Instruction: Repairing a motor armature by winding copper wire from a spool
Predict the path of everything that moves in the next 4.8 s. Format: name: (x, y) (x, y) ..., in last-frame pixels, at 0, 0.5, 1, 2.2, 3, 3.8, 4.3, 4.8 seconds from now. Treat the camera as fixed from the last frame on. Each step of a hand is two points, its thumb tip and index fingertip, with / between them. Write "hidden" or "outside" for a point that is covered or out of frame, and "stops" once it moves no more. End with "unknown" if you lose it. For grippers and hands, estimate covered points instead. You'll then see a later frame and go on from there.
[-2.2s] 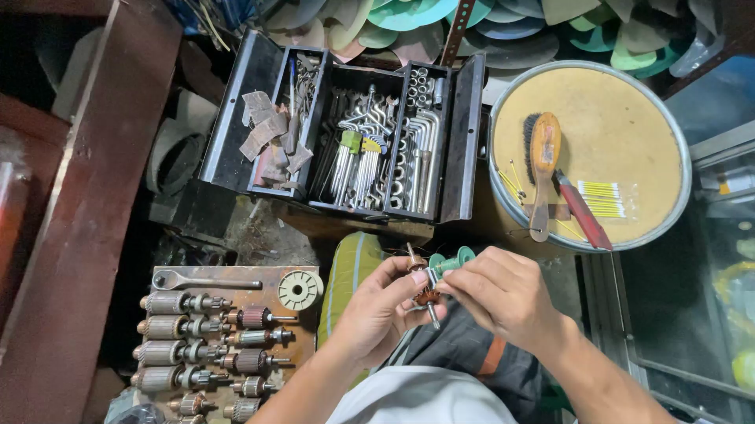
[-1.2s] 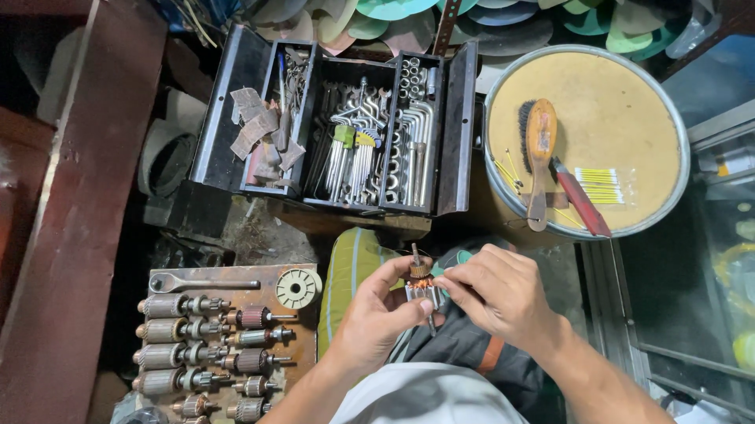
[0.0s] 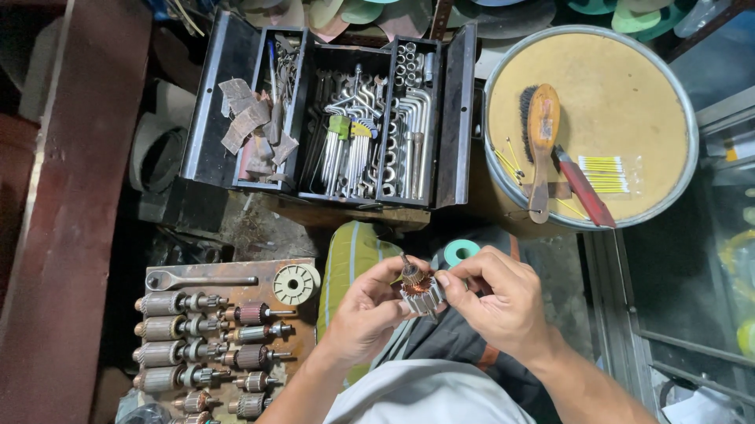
motor armature with partial copper winding: (420, 291) (415, 290) (407, 276) (408, 274) (411, 282) (418, 290) (411, 282) (411, 278)
green plastic wire spool: (460, 254) (458, 265) (457, 275) (464, 259) (474, 247) (465, 253) (450, 256) (436, 268)
left hand: (414, 307)/(420, 269) (408, 304)/(419, 269) (402, 292)/(405, 253) (407, 279)/(400, 260) (418, 288)/(407, 266) (424, 313)/(412, 272) (417, 288)/(418, 270) (415, 287)/(419, 269)
right hand: (445, 275)/(458, 282) (447, 277)/(458, 285) (447, 291)/(443, 282) (440, 295)/(435, 286) (434, 277)/(442, 277) (437, 283)/(440, 276) (431, 287)/(436, 283) (425, 307)/(432, 251)

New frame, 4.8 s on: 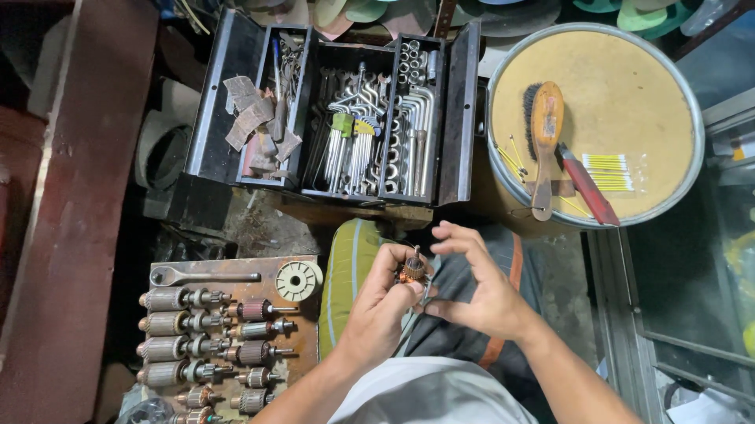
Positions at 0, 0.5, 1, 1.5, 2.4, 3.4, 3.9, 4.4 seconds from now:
motor armature with partial copper winding: (413, 278) (400, 279) (363, 275) (331, 258) (290, 250) (254, 257) (394, 282) (405, 294)
green plastic wire spool: (439, 267) (429, 276) (451, 238) (463, 268) (489, 242) (449, 263) (424, 259) (424, 259)
left hand: (417, 287)/(421, 269) (401, 286)/(404, 267) (352, 280)/(364, 256) (312, 261)/(330, 236) (267, 257)/(287, 226) (227, 265)/(253, 228) (380, 281)/(398, 260) (400, 300)/(409, 279)
right hand: (427, 306)/(434, 251) (411, 302)/(408, 266) (480, 245)/(453, 243) (492, 277)/(461, 260) (507, 239)/(462, 233) (458, 275)/(454, 256) (431, 320)/(421, 279) (450, 311)/(459, 303)

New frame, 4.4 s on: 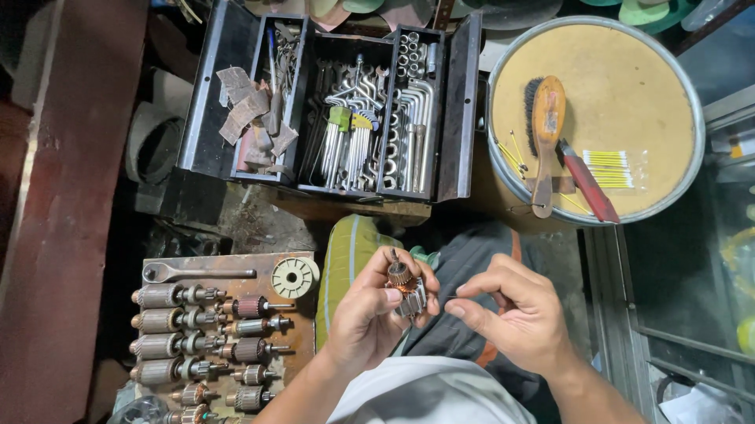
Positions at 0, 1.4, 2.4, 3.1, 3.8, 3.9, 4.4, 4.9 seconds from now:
left hand: (402, 296)/(410, 275) (424, 311)/(424, 270) (410, 299)/(420, 281) (402, 293)/(415, 287) (410, 290)/(427, 281) (409, 291)/(424, 282) (407, 287)/(423, 278) (399, 276)/(417, 264)
right hand: (452, 307)/(461, 298) (461, 279)/(498, 300) (452, 295)/(488, 317) (447, 298)/(481, 318) (442, 300)/(474, 319) (441, 301)/(472, 320) (438, 302)/(463, 323) (436, 313)/(443, 313)

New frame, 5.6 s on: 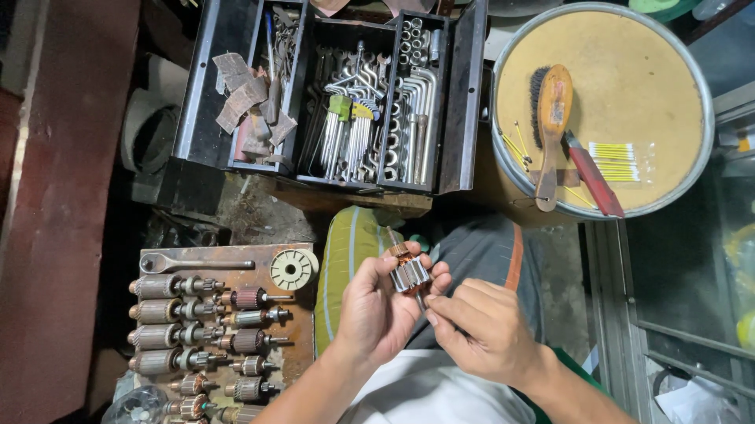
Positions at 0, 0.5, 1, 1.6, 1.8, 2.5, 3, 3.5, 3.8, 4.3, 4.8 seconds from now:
motor armature with partial copper winding: (408, 272) (412, 266) (421, 256) (423, 262) (420, 267) (422, 280) (425, 286) (428, 288) (429, 286) (426, 286) (422, 288)
left hand: (396, 264)/(415, 250) (395, 261)/(418, 243) (408, 262)/(417, 240) (410, 259)/(411, 247) (415, 261)/(411, 253) (426, 274)/(419, 266) (432, 286)/(423, 268) (437, 302)/(425, 270) (432, 303)/(428, 268) (415, 291)/(432, 265) (413, 278)/(434, 263)
right hand: (434, 313)/(429, 305) (425, 312)/(430, 299) (445, 296)/(446, 282) (457, 295)/(448, 295) (458, 289)/(452, 290) (447, 280)/(450, 272) (449, 275)/(450, 269) (451, 273)/(458, 272) (453, 272)/(464, 278) (449, 276)/(462, 285) (455, 279)/(462, 282)

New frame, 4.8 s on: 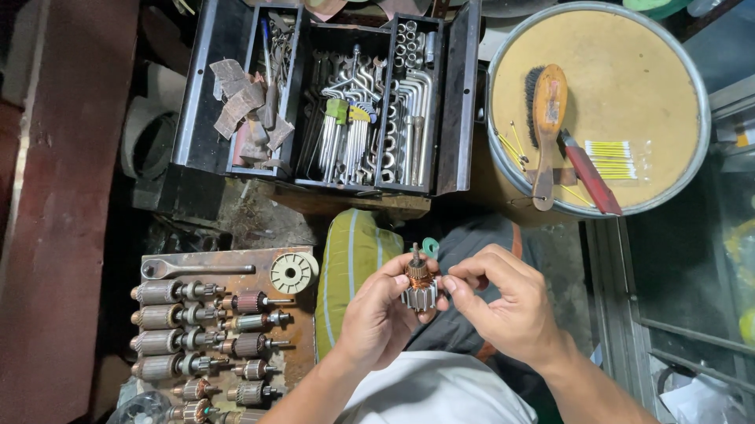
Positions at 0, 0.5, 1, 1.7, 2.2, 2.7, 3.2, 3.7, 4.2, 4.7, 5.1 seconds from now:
motor armature with partial copper winding: (419, 289) (414, 290) (413, 284) (408, 274) (405, 268) (409, 264) (412, 276) (416, 282) (418, 285) (420, 287) (424, 290)
left hand: (409, 279)/(430, 264) (400, 280)/(431, 270) (398, 275)/(429, 258) (404, 274)/(419, 249) (399, 268)/(413, 245) (399, 271)/(409, 244) (411, 269)/(402, 256) (418, 270)/(412, 264) (421, 272)/(412, 266) (437, 306)/(413, 269) (438, 314)/(418, 268)
right hand: (451, 279)/(458, 282) (452, 289)/(446, 284) (451, 287)/(438, 281) (439, 295)/(428, 285) (436, 304)/(424, 293) (442, 294)/(431, 286) (452, 298)/(434, 289) (440, 286)/(443, 276) (439, 279)/(445, 273) (443, 278)/(449, 272) (446, 279)/(456, 276)

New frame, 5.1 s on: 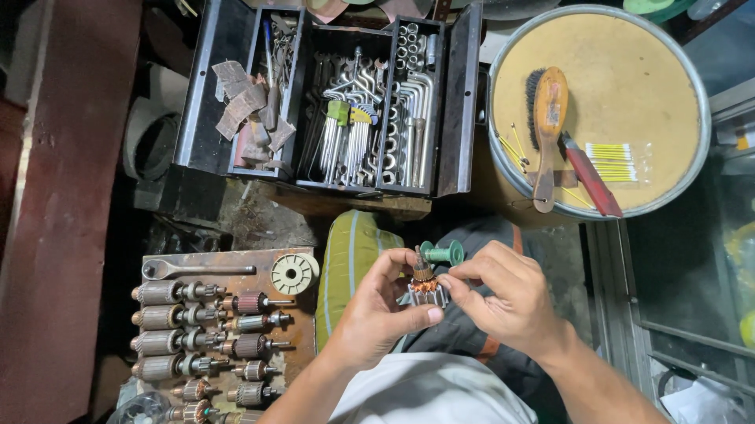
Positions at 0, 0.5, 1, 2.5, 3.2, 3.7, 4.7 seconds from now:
motor armature with partial copper winding: (425, 290) (422, 285) (421, 284) (407, 278) (403, 273) (415, 270) (415, 288)
left hand: (439, 314)/(418, 268) (425, 297)/(425, 262) (411, 289)/(420, 259) (390, 276)/(408, 252) (386, 268)/(400, 249) (404, 259)/(401, 256) (414, 266)/(406, 269)
right hand: (446, 279)/(457, 276) (440, 283)/(449, 283) (445, 280)/(453, 280) (440, 292)/(434, 285) (433, 303)/(425, 297) (447, 293)/(438, 288) (436, 284)/(437, 278)

